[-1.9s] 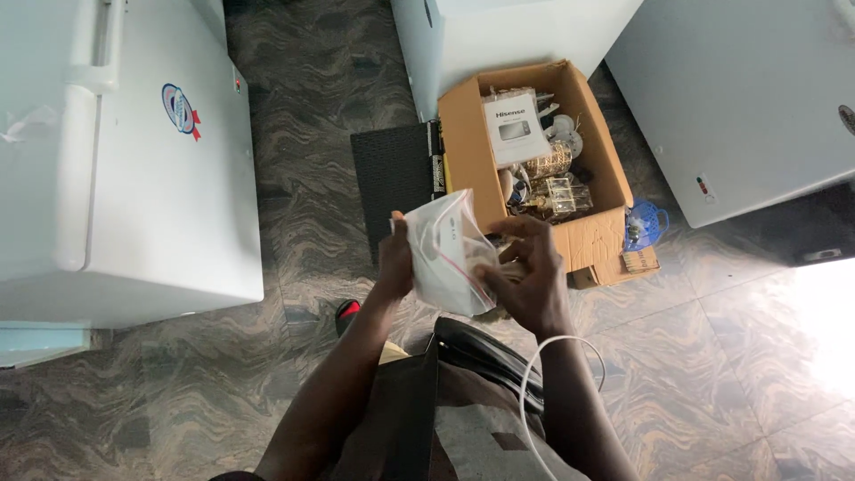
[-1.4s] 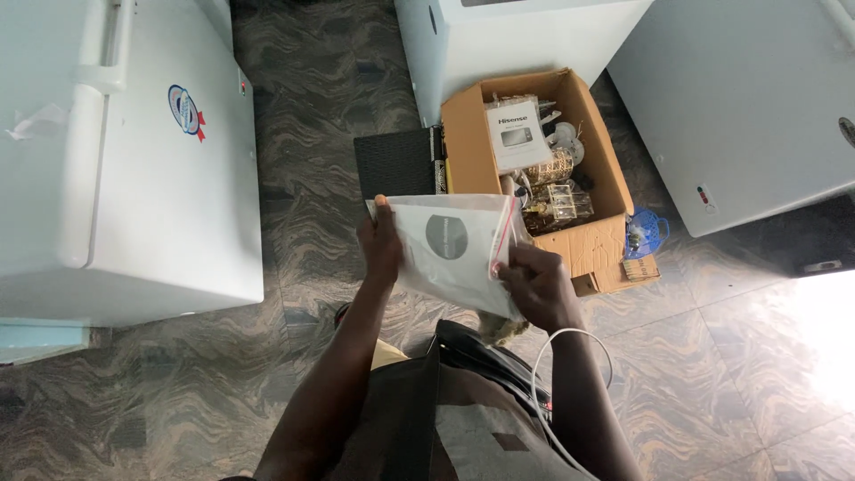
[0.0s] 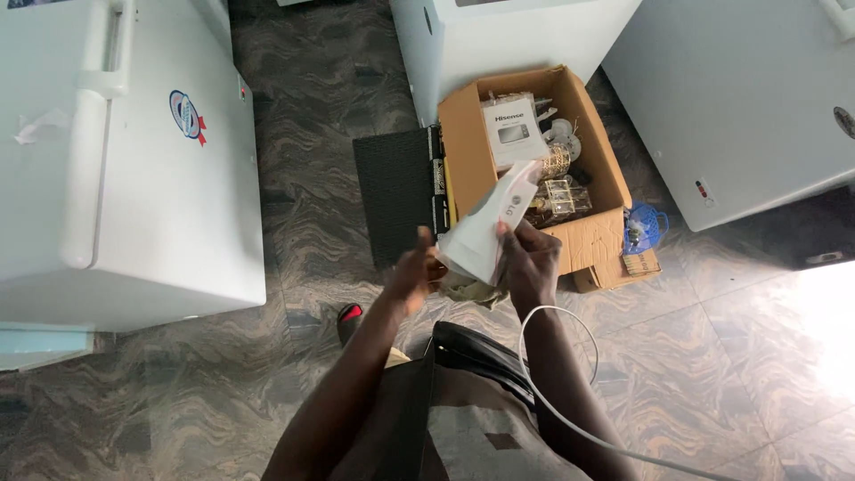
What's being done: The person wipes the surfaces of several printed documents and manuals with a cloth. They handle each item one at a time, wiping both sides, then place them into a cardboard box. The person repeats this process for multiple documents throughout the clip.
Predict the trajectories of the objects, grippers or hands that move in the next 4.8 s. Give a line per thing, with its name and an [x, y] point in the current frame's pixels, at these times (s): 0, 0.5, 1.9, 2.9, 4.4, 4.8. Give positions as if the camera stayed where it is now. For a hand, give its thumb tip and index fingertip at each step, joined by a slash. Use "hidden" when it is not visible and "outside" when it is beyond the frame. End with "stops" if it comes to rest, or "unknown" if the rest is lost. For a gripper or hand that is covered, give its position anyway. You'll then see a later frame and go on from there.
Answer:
white LG warranty card and user manual bundle: [489, 224] [458, 211] [451, 225] [431, 233] [419, 231] [430, 257]
clear plastic zip bag with red strip: [486, 230] [451, 221] [428, 232] [432, 286] [474, 252] hidden
beige wiping cloth: [470, 286] [470, 299] [476, 297] [495, 256] [506, 275] [481, 244]
left hand: [419, 231]/[451, 257] [422, 209]/[426, 207] [393, 205]/[404, 210] [429, 223]/[393, 192] [399, 214]/[400, 205] [415, 235]/[420, 235]
right hand: [502, 227]/[498, 218] [464, 234]/[464, 235] [462, 257]/[459, 244] [465, 278]/[464, 273] [514, 262]/[506, 243] [508, 197]/[512, 173]

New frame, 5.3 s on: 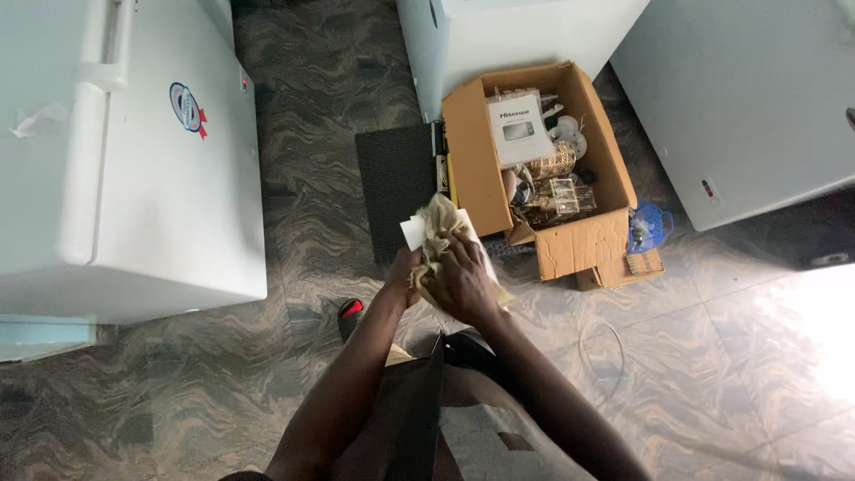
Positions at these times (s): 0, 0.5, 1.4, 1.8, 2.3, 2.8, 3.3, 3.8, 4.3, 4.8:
white LG warranty card and user manual bundle: [430, 238] [444, 264] [408, 211] [429, 230] [429, 252] [409, 204] [402, 183] [387, 176] [395, 167] [419, 171]
clear plastic zip bag with red strip: hidden hidden [486, 230] [506, 261] [508, 257] [497, 227] [486, 193] [449, 140] [459, 127] [510, 168]
beige wiping cloth: [444, 240] [457, 211] [442, 208] [459, 199] [444, 198] [455, 211] [435, 204] [459, 207] [449, 219] [449, 226]
left hand: [428, 240]/[445, 244] [426, 217]/[455, 221] [369, 188]/[407, 184] [405, 203]/[443, 224] [401, 212]/[421, 241] [363, 198]/[381, 189] [382, 200]/[413, 193] [348, 188]/[376, 171] [355, 182]/[386, 171] [404, 194]/[430, 195]
right hand: [425, 277]/[435, 244] [442, 219]/[445, 198] [423, 272]/[426, 253] [418, 246]/[418, 220] [444, 206]/[440, 175] [444, 238]/[454, 204] [407, 255]/[402, 226] [436, 229]/[438, 227] [430, 236]/[438, 232] [416, 213]/[432, 194]

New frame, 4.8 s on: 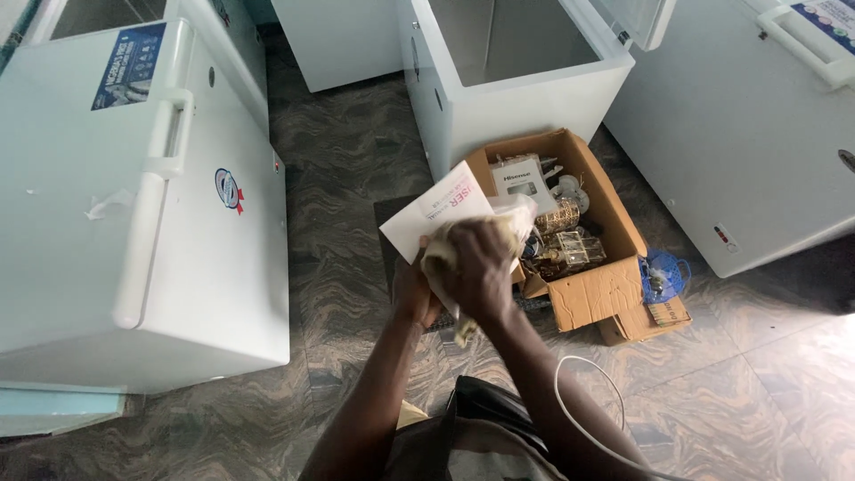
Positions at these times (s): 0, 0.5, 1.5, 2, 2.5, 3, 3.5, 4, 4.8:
white LG warranty card and user manual bundle: [434, 218] [459, 249] [494, 232] [466, 253] [466, 246] [471, 244] [486, 249] [453, 242] [434, 231]
clear plastic zip bag with red strip: [516, 214] [486, 238] [433, 281] [475, 337] [487, 342] [499, 348] [529, 315] [535, 280] [511, 247]
beige wiping cloth: [461, 265] [515, 286] [532, 309] [523, 333] [487, 278] [477, 279] [437, 270] [476, 269] [444, 285]
left hand: [421, 238]/[445, 239] [440, 256]/[452, 260] [407, 246]/[432, 251] [446, 266]/[454, 270] [457, 270]/[461, 278] [457, 289]/[473, 284] [454, 283]/[457, 265] [447, 268]/[453, 267] [406, 242]/[421, 240]
right hand: [431, 254]/[446, 236] [500, 261]/[488, 229] [517, 262]/[523, 261] [497, 295]/[501, 269] [483, 272]/[481, 258] [468, 241]/[475, 202] [428, 265]/[427, 233] [472, 242]/[479, 211] [426, 316]/[421, 302]

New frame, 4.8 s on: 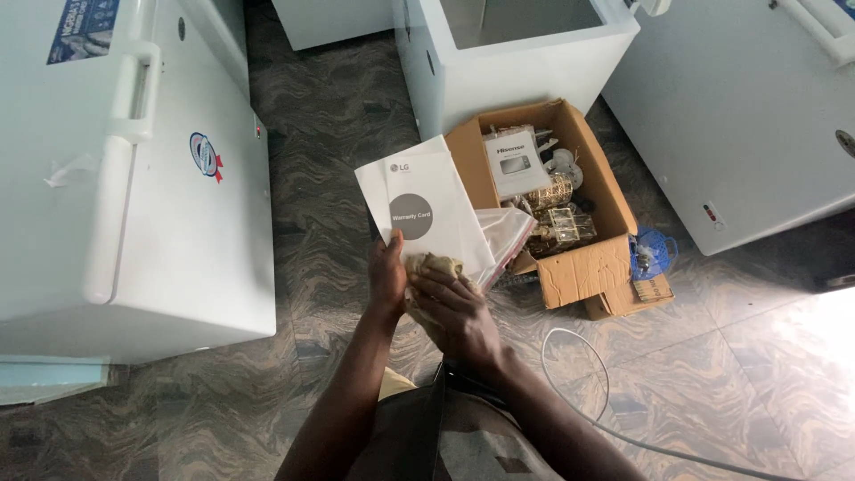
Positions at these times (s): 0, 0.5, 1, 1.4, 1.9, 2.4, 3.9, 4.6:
white LG warranty card and user manual bundle: [425, 218] [425, 218] [427, 226] [447, 247] [435, 247] [441, 230] [451, 230] [415, 202]
clear plastic zip bag with red strip: [505, 237] [519, 235] [522, 240] [537, 294] [528, 291] [521, 256] [509, 270] [475, 203]
beige wiping cloth: [434, 278] [465, 256] [469, 261] [451, 238] [435, 268] [473, 274] [433, 258] [411, 250]
left hand: [394, 230]/[411, 227] [404, 229]/[419, 225] [390, 234]/[418, 234] [399, 236]/[426, 240] [420, 235]/[439, 244] [417, 228]/[445, 239] [442, 264]/[442, 257] [387, 223]/[413, 223]
right hand: [414, 311]/[410, 296] [478, 254]/[463, 227] [486, 260]/[475, 230] [444, 239]/[454, 193] [405, 256]/[421, 210] [462, 251]/[467, 224] [437, 264]/[428, 234] [391, 276]/[395, 248]

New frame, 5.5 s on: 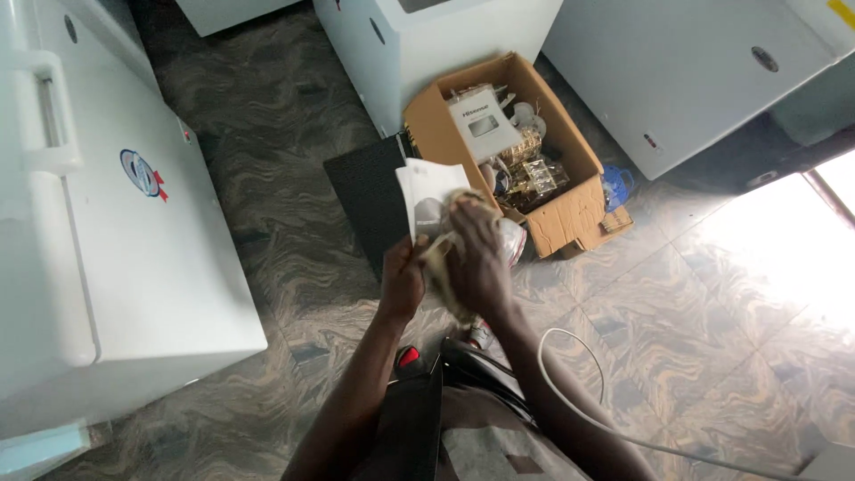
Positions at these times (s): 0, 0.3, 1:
white LG warranty card and user manual bundle: [433, 211] [447, 240] [449, 252]
clear plastic zip bag with red strip: [509, 242] [503, 226] [488, 188]
beige wiping cloth: [448, 254] [486, 260] [522, 225]
right hand: [450, 245]/[449, 212] [475, 217]/[478, 209] [525, 198]/[539, 191]

